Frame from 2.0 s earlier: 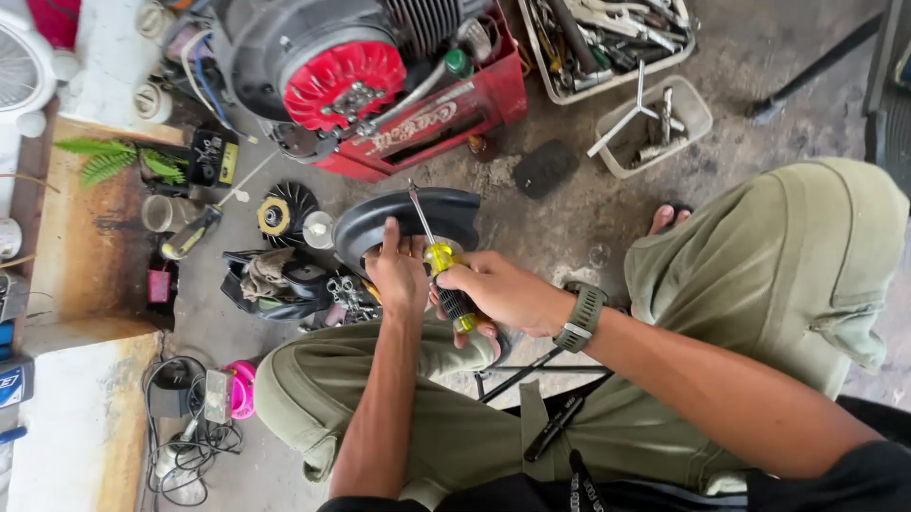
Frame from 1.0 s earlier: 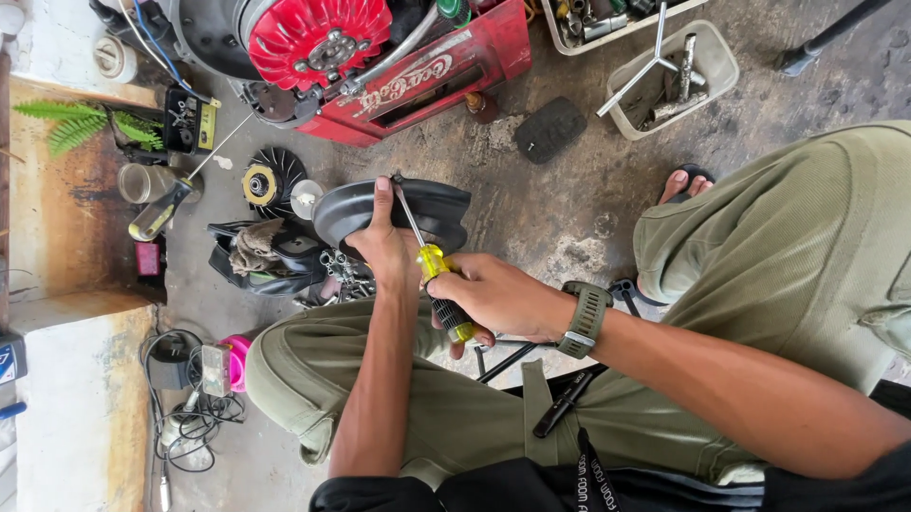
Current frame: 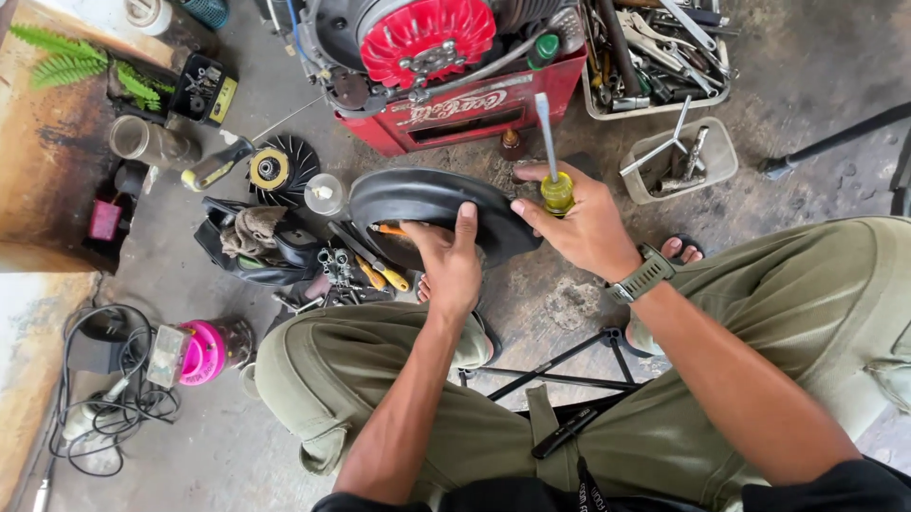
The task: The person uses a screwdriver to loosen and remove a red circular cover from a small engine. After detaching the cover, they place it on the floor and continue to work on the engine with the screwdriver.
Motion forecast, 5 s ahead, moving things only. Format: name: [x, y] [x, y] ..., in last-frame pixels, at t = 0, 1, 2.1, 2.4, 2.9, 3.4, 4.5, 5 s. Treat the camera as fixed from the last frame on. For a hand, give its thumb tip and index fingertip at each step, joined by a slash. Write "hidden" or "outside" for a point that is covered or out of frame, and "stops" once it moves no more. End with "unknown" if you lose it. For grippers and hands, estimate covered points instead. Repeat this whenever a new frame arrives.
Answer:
yellow and black handled screwdriver: [555, 182] [566, 190] [681, 118] [655, 129] [646, 133] [697, 128] [691, 125] [749, 96]
black ring-shaped fan cover: [441, 220] [455, 223] [498, 222] [495, 219] [486, 213] [487, 213] [494, 209] [481, 226]
small metal screws: hidden hidden [628, 131] [607, 148] [599, 157] [634, 163] [633, 161] [688, 114]
left hand: [475, 209]/[437, 205] [435, 205]/[418, 194] [370, 206]/[438, 221] [363, 208]/[432, 221] [342, 248]/[420, 225] [349, 253]/[431, 216] [370, 246]/[452, 186] [444, 170]/[454, 209]
right hand: [527, 206]/[522, 173] [534, 197]/[531, 192] [644, 120]/[623, 128] [622, 136]/[612, 143] [614, 152]/[599, 155] [655, 144]/[639, 158] [648, 139]/[643, 156] [704, 102]/[715, 126]

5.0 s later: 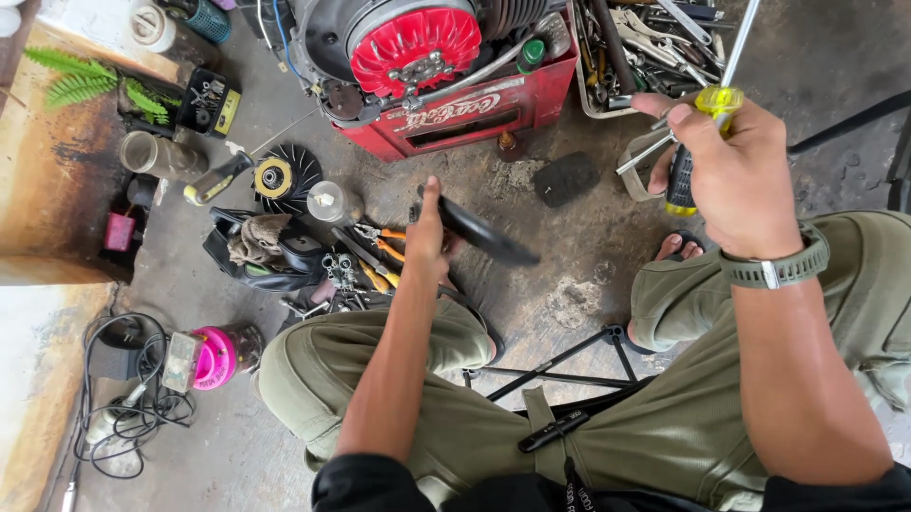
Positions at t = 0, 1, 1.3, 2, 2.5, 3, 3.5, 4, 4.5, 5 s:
yellow and black handled screwdriver: [719, 101] [694, 99] [692, 101] [695, 88] [708, 92] [685, 115] [674, 106] [575, 173] [575, 169] [596, 182]
black ring-shaped fan cover: [474, 230] [423, 158] [432, 167] [483, 217] [486, 225] stops
small metal screws: [662, 119] [635, 111] [632, 115] [634, 93] [649, 91] [638, 137] hidden hidden hidden [557, 183]
left hand: [434, 178]/[448, 215] [365, 146]/[403, 163] [380, 156]/[405, 174] [451, 199]/[459, 202] [466, 207]/[463, 204] [500, 136]/[488, 167] [462, 169]/[468, 164] [468, 169]/[470, 160] [471, 173]/[465, 166] [440, 162]/[440, 158]
right hand: [677, 108]/[689, 131] [652, 107]/[648, 126] [653, 110]/[641, 134] [655, 100]/[651, 121] [666, 100]/[656, 121] [643, 131]/[631, 146] [635, 117]/[637, 133] [564, 186]/[574, 193] [564, 178]/[584, 180] [582, 181]/[591, 182]

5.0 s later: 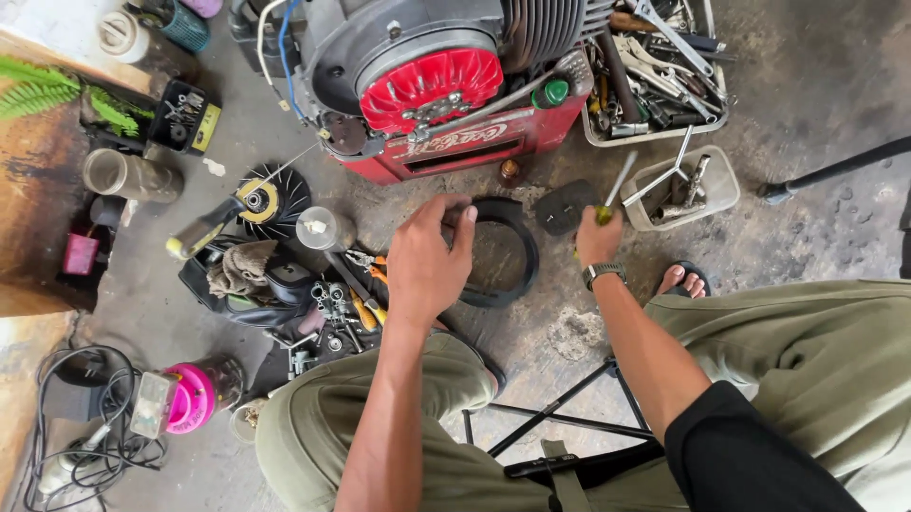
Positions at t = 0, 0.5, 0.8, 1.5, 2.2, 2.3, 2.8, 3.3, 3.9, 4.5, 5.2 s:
yellow and black handled screwdriver: [605, 212] [717, 3] [644, 157] [457, 212] [441, 213] [439, 213] [439, 212] [451, 211] [454, 212] [443, 214] [442, 214]
left hand: [467, 211]/[465, 203] [409, 181]/[413, 165] [383, 145]/[392, 135] [422, 142]/[414, 130] [393, 106]/[399, 127] [360, 80]/[387, 105] [373, 84]/[379, 120] [372, 89]/[377, 117] [437, 141]/[418, 153] [434, 147]/[429, 149] [438, 142]/[431, 145]
right hand: [592, 211]/[599, 212] [719, 4]/outside [623, 169]/[616, 143] [446, 228]/[459, 192] [444, 216]/[418, 224] [440, 218]/[415, 233] [434, 220]/[424, 240] [438, 223]/[462, 229] [446, 225]/[458, 212] [444, 229]/[432, 231] [440, 272]/[451, 229]

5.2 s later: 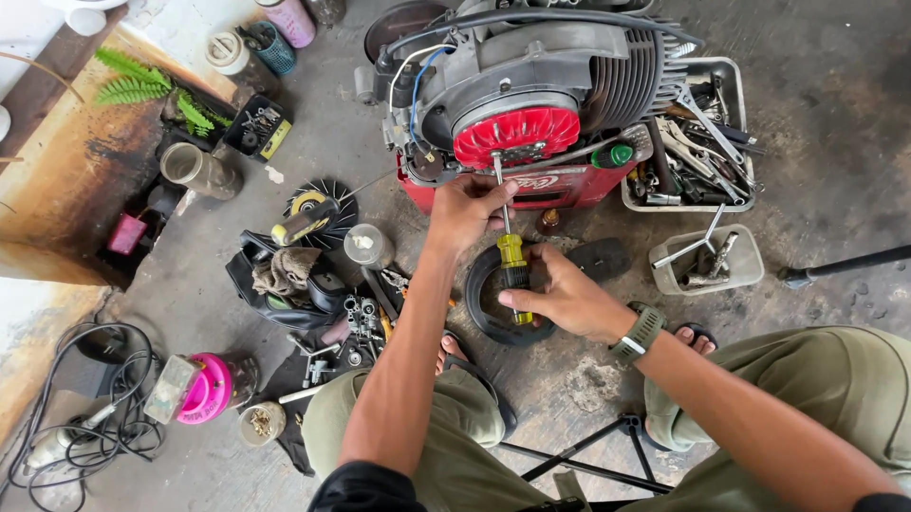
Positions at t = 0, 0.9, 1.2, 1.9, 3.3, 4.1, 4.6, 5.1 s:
yellow and black handled screwdriver: [510, 245] [511, 244] [517, 243] [512, 246] [548, 241] [556, 237] stops
left hand: [515, 183]/[504, 185] [511, 179]/[506, 187] [514, 175]/[509, 182] [509, 174]/[508, 178] [538, 179]/[533, 180] [558, 179]/[553, 174] [503, 130]/[499, 170] [475, 123]/[467, 163]
right hand: [503, 295]/[512, 260] [510, 269]/[495, 262] [502, 279]/[505, 258] [501, 282]/[509, 255] [532, 275]/[539, 257] [541, 273]/[566, 248] [552, 242]/[540, 247] [550, 242]/[538, 259]

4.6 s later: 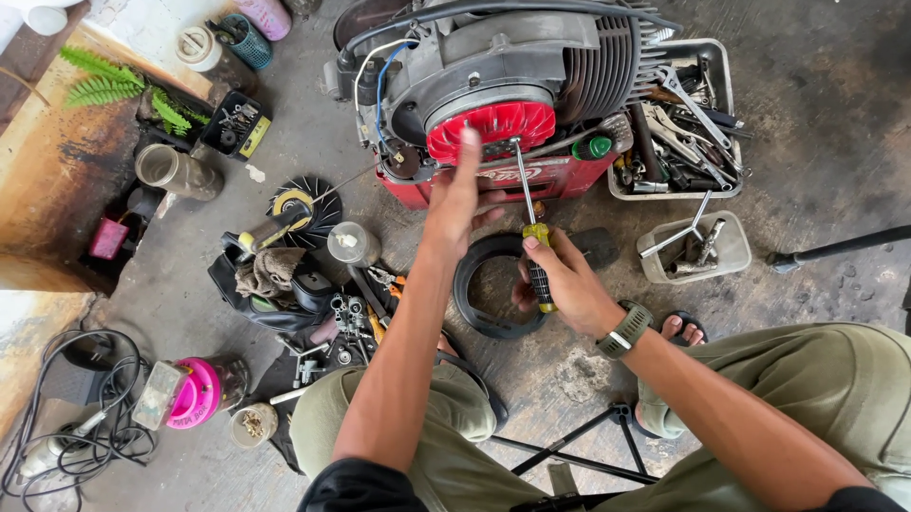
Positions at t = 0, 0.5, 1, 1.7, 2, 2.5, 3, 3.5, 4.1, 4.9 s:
left hand: [472, 128]/[474, 166] [443, 121]/[442, 160] [443, 123]/[438, 154] [445, 128]/[441, 159] stops
right hand: [529, 240]/[518, 244] [527, 241]/[517, 257] [518, 241]/[516, 270] [513, 252]/[534, 253] [517, 241]/[539, 251] [526, 239]/[516, 208] [518, 249]/[531, 206] [537, 251]/[524, 244] [538, 255]/[535, 249] [544, 250]/[527, 239]

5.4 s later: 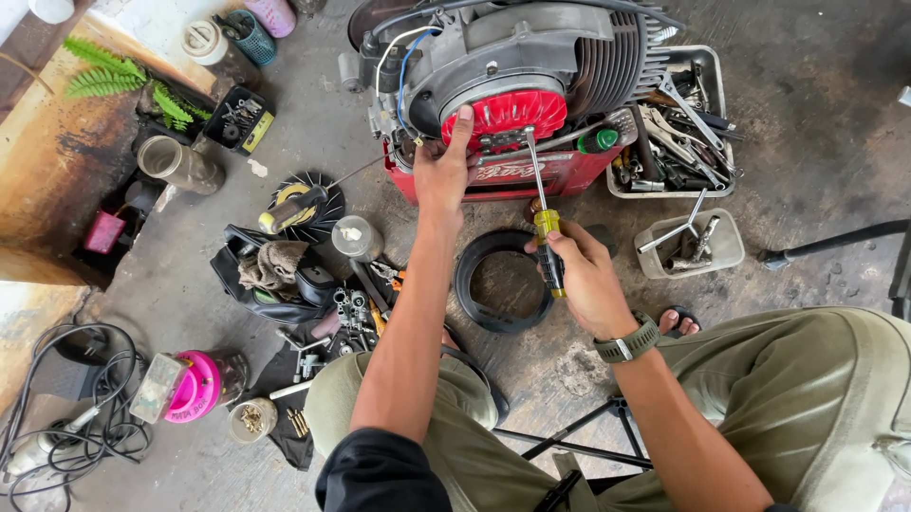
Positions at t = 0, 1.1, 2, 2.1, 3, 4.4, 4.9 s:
right hand: [551, 234]/[541, 222] [543, 236]/[541, 237] [530, 250]/[565, 231] [541, 242]/[561, 228] [536, 244]/[544, 240] [535, 248]/[552, 232] [534, 254]/[565, 231]

